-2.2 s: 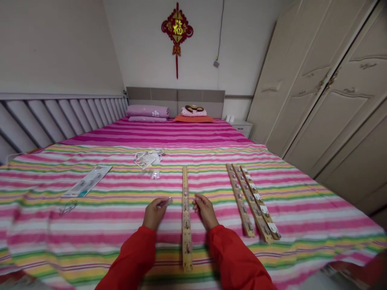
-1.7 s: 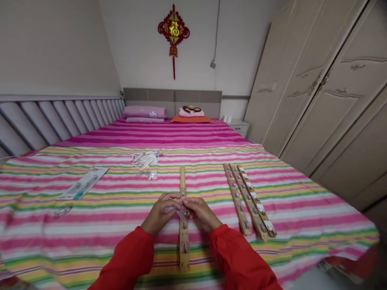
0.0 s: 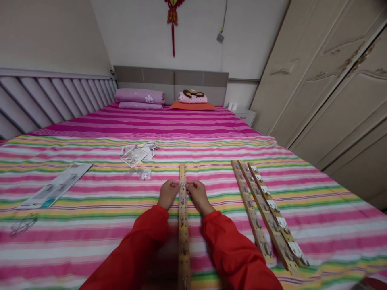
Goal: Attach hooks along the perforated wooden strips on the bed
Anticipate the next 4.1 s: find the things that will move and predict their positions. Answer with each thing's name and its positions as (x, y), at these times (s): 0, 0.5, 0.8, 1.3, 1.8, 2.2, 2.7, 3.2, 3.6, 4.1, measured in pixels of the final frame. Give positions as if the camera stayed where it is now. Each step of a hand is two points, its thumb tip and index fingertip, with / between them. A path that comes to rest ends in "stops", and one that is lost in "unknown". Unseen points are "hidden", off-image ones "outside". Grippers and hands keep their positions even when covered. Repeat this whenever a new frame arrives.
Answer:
perforated wooden strip: (183, 216) (183, 216) (183, 216) (183, 221) stops
clear adhesive hook: (183, 186) (182, 186) (183, 186) (183, 197) stops
clear adhesive hook: (146, 175) (146, 175) (146, 175) (146, 175) (146, 175) (143, 176) (153, 194) (173, 206) (181, 207) (180, 205)
left hand: (181, 185)/(179, 185) (182, 186)/(182, 181) (181, 186)/(183, 182) (183, 189)/(186, 190) (163, 185)/(163, 182) (147, 179)/(145, 180) (157, 196)/(156, 196) (173, 216)/(166, 224) (173, 220)/(168, 207) (180, 212)/(176, 207)
right hand: (186, 185)/(186, 184) (185, 185)/(183, 180) (185, 185)/(181, 181) (184, 188)/(180, 185) (187, 193)/(187, 189) (187, 193)/(187, 191) (190, 192)/(189, 190) (179, 202)/(179, 199) (187, 203)/(188, 204) (184, 207)/(187, 205)

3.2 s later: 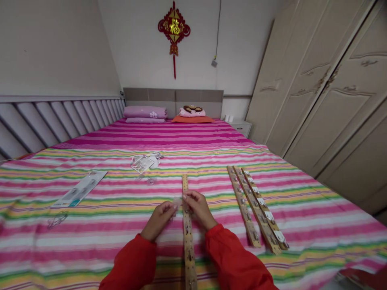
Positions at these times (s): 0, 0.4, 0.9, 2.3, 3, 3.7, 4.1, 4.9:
clear adhesive hook: (178, 201) (185, 202) (184, 201) (186, 182) (186, 182) (186, 186) stops
left hand: (179, 205)/(174, 214) (179, 208)/(174, 201) (184, 204)/(181, 202) (186, 182)/(184, 184) (185, 183)/(183, 185) (185, 186)/(185, 182) (186, 186)/(187, 182) (154, 179)/(151, 177)
right hand: (183, 196)/(183, 195) (189, 197)/(190, 199) (187, 200)/(189, 200) (189, 182)/(188, 181) (188, 184)/(188, 182) (189, 186)/(185, 182) (188, 186)/(184, 182) (189, 183)/(187, 180)

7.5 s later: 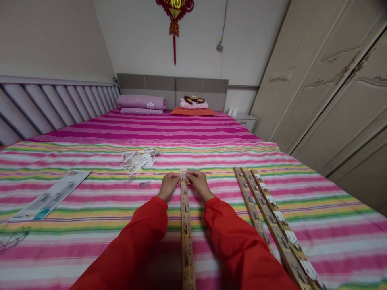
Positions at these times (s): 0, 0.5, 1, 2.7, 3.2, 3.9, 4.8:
perforated wooden strip: (186, 228) (186, 228) (186, 228) (186, 228) (187, 257) (216, 248) (252, 234)

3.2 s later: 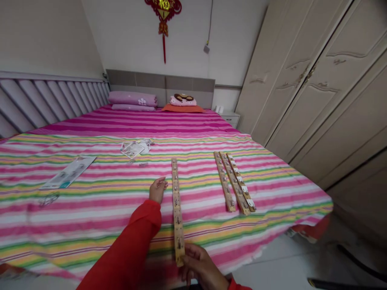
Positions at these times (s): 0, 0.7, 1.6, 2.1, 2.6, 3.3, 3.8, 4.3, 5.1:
perforated wooden strip: (177, 203) (194, 194) (216, 183) (216, 183) (216, 183) (216, 183) (216, 183) (216, 184) (177, 177)
left hand: (167, 180)/(165, 178) (166, 181)/(164, 179) (166, 183)/(164, 182) (167, 231)/(167, 233) unknown
right hand: (183, 257)/(177, 252) (205, 246)/(200, 236) (219, 234)/(214, 224) unknown

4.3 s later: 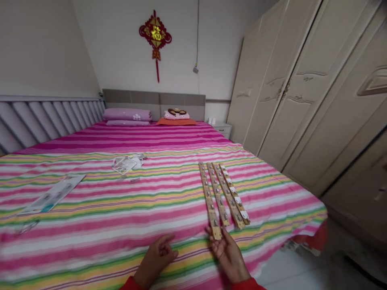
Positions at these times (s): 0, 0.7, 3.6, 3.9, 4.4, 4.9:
perforated wooden strip: (209, 197) (168, 191) hidden hidden hidden hidden
left hand: (179, 251)/(177, 235) (172, 229)/(155, 209) unknown
right hand: (218, 225)/(214, 225) (177, 214)/(172, 219) unknown

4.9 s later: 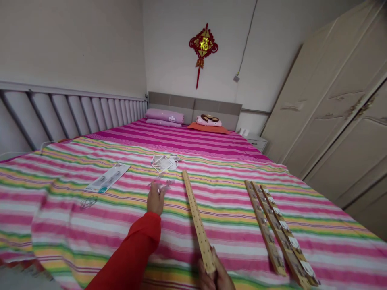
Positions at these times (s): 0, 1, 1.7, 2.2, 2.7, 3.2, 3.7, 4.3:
perforated wooden strip: (262, 221) (262, 221) (234, 208) (181, 192) (176, 197) (179, 196) (175, 202) (179, 211)
left hand: (163, 189)/(157, 180) (157, 202)/(157, 200) (184, 219)/(187, 212) (188, 200)/(176, 191) (174, 187)/(175, 190) (167, 183)/(166, 187) (169, 179)/(167, 177) (165, 179)/(166, 182)

